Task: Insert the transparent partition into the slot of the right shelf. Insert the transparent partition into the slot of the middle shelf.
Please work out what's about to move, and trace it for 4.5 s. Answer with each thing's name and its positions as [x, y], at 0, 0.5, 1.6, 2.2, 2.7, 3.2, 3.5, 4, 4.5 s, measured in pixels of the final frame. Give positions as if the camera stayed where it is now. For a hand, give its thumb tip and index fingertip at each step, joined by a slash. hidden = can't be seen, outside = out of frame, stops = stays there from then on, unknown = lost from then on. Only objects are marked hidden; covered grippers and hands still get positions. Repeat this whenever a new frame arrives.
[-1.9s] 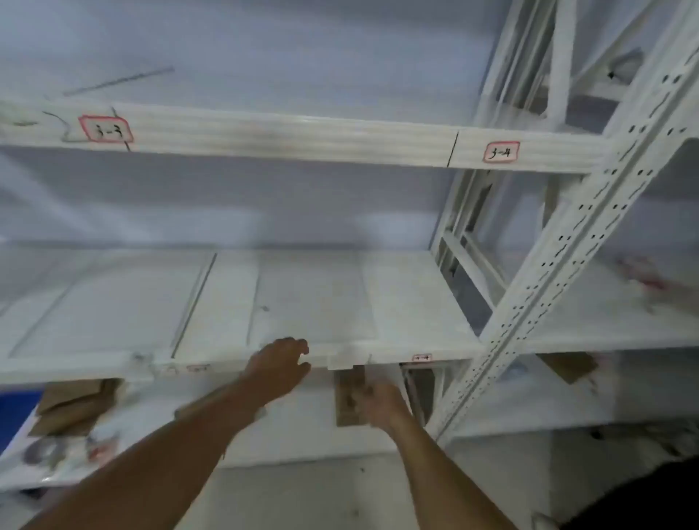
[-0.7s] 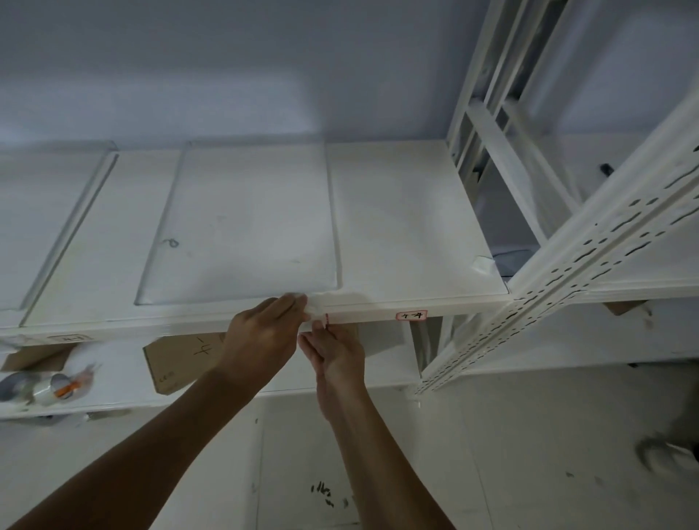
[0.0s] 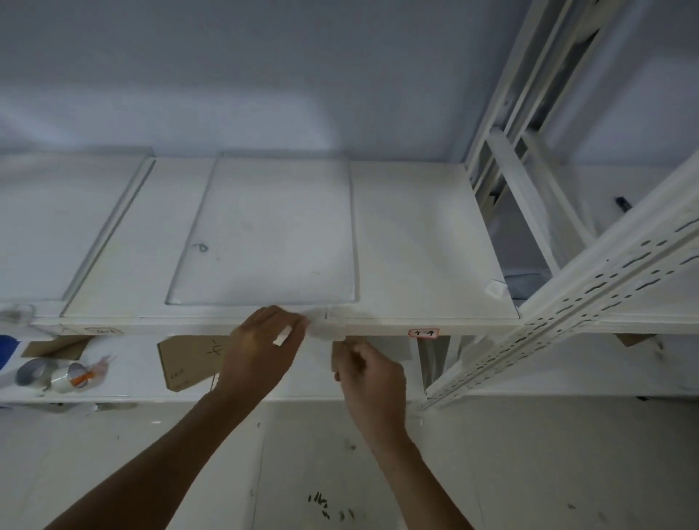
transparent partition panel: [271, 229] [268, 232] [321, 162] [348, 148] [337, 160] [331, 163] [346, 168] stops
left hand: [303, 318]/[299, 324] [203, 292]/[221, 326] [301, 229]/[294, 249] [326, 233]/[322, 253] [310, 252]/[303, 267] [325, 259]/[310, 281] [193, 283]/[182, 247] outside outside
right hand: [340, 347]/[340, 367] [335, 286]/[326, 290] [319, 303]/[327, 322] [325, 306]/[336, 323] [316, 296]/[330, 319] [314, 313]/[336, 344] [204, 325]/[247, 312] outside outside

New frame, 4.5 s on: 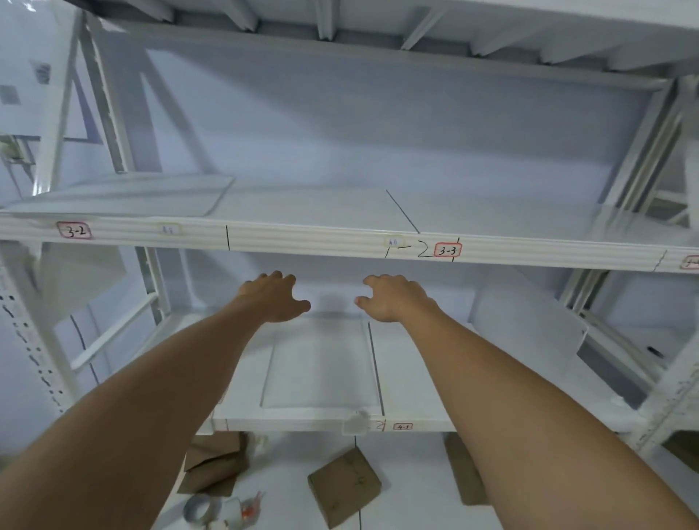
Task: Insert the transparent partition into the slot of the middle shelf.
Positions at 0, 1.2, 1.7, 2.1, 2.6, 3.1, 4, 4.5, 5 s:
transparent partition panel: [319, 363] [319, 363] [319, 363] [319, 363] [319, 363] [316, 358] [377, 318] [384, 316] [383, 316]
clear plastic slot clip: [357, 422] [360, 423] [373, 421] stops
left hand: [307, 301]/[291, 281] [346, 419]/[346, 421] [366, 413]/[360, 420] [369, 414]/[364, 420] [355, 415]/[352, 414] [310, 394]/[306, 403] [377, 360]/[378, 369] [382, 360]/[378, 365] [382, 357]/[379, 362]
right hand: [358, 296]/[368, 278] [355, 429]/[351, 428] [372, 429]/[366, 428] [377, 428]/[370, 426] [376, 418]/[381, 432] [371, 413]/[366, 404] [379, 390]/[391, 409] [379, 395]/[387, 411] [380, 391]/[385, 403]

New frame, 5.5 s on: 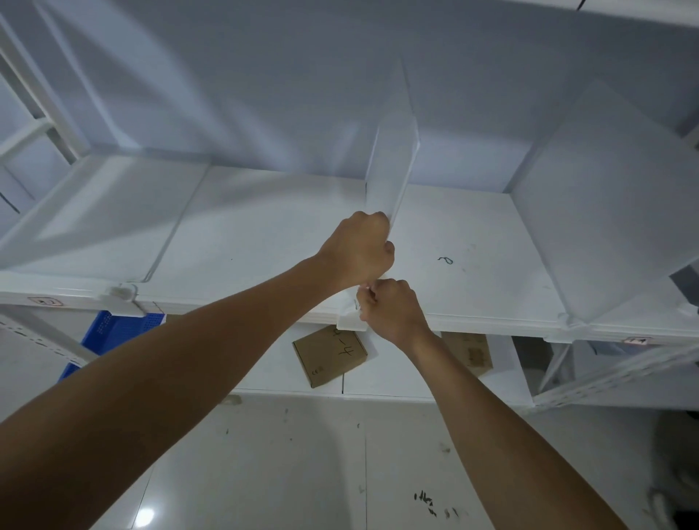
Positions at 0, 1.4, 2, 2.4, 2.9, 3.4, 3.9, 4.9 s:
transparent partition panel: [391, 175] [391, 176] [389, 170] [396, 171] [388, 172] [392, 168] [386, 173] [375, 182]
left hand: [380, 238]/[372, 245] [374, 243]/[368, 248] [372, 236]/[366, 245] [379, 237]/[376, 242] [377, 237]/[375, 243] [378, 231]/[374, 240] [373, 239]/[370, 244] [365, 262]/[359, 261]
right hand: [365, 286]/[367, 308] [365, 290]/[373, 311] [364, 287]/[373, 307] [370, 282]/[381, 304] [369, 282]/[379, 306] [362, 274]/[374, 303] [366, 283]/[375, 304] [365, 300]/[374, 319]

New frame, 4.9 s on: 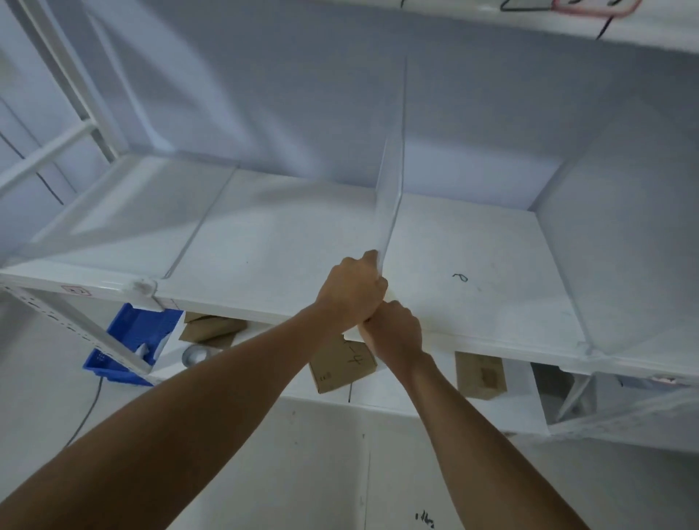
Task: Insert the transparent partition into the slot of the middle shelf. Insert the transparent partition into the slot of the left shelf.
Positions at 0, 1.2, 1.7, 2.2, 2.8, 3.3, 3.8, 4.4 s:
transparent partition panel: [391, 197] [404, 210] stops
clear plastic slot clip: [142, 292] [142, 292] [142, 292] [141, 294] [149, 294] [160, 297] [147, 300] [147, 300]
left hand: [374, 277]/[368, 275] outside [25, 244]/[48, 219] [111, 296]/[111, 296] [128, 289]/[126, 289] [139, 298]/[140, 294] [137, 290]/[132, 294] [24, 261]/[36, 290]
right hand: [373, 314]/[380, 333] outside [64, 238]/[94, 259] [119, 313]/[124, 306] [134, 310]/[137, 303] [148, 316]/[152, 306] [164, 325]/[160, 330] [113, 274]/[122, 263]

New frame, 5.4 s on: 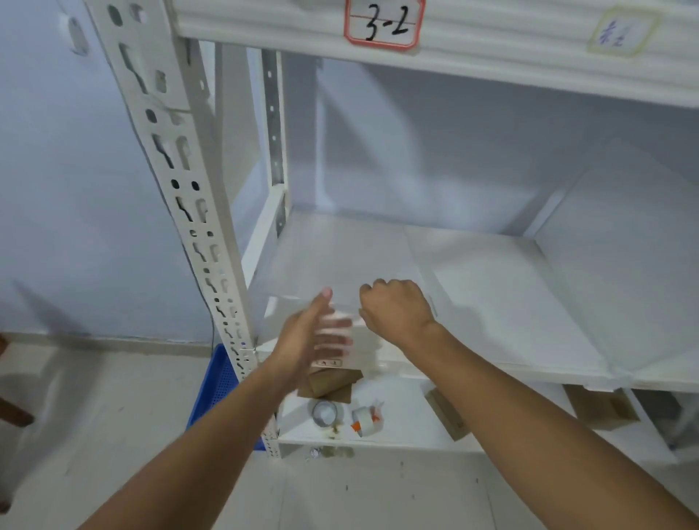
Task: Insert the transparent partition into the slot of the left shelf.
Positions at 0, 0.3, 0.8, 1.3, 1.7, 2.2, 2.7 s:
transparent partition panel: [347, 262] [366, 232] [441, 220] [442, 224] [448, 226] [446, 227] [440, 234]
left hand: [332, 292]/[341, 310] [382, 268]/[394, 262] [455, 286]/[449, 289] [456, 277]/[454, 280] [464, 280]/[462, 283] [457, 284]/[462, 289] [450, 288]/[458, 299]
right hand: [389, 327]/[387, 318] [425, 311]/[445, 317] [432, 343]/[437, 359] [424, 332]/[436, 355] [441, 336]/[444, 359] [434, 334]/[447, 356] [425, 337]/[435, 355]

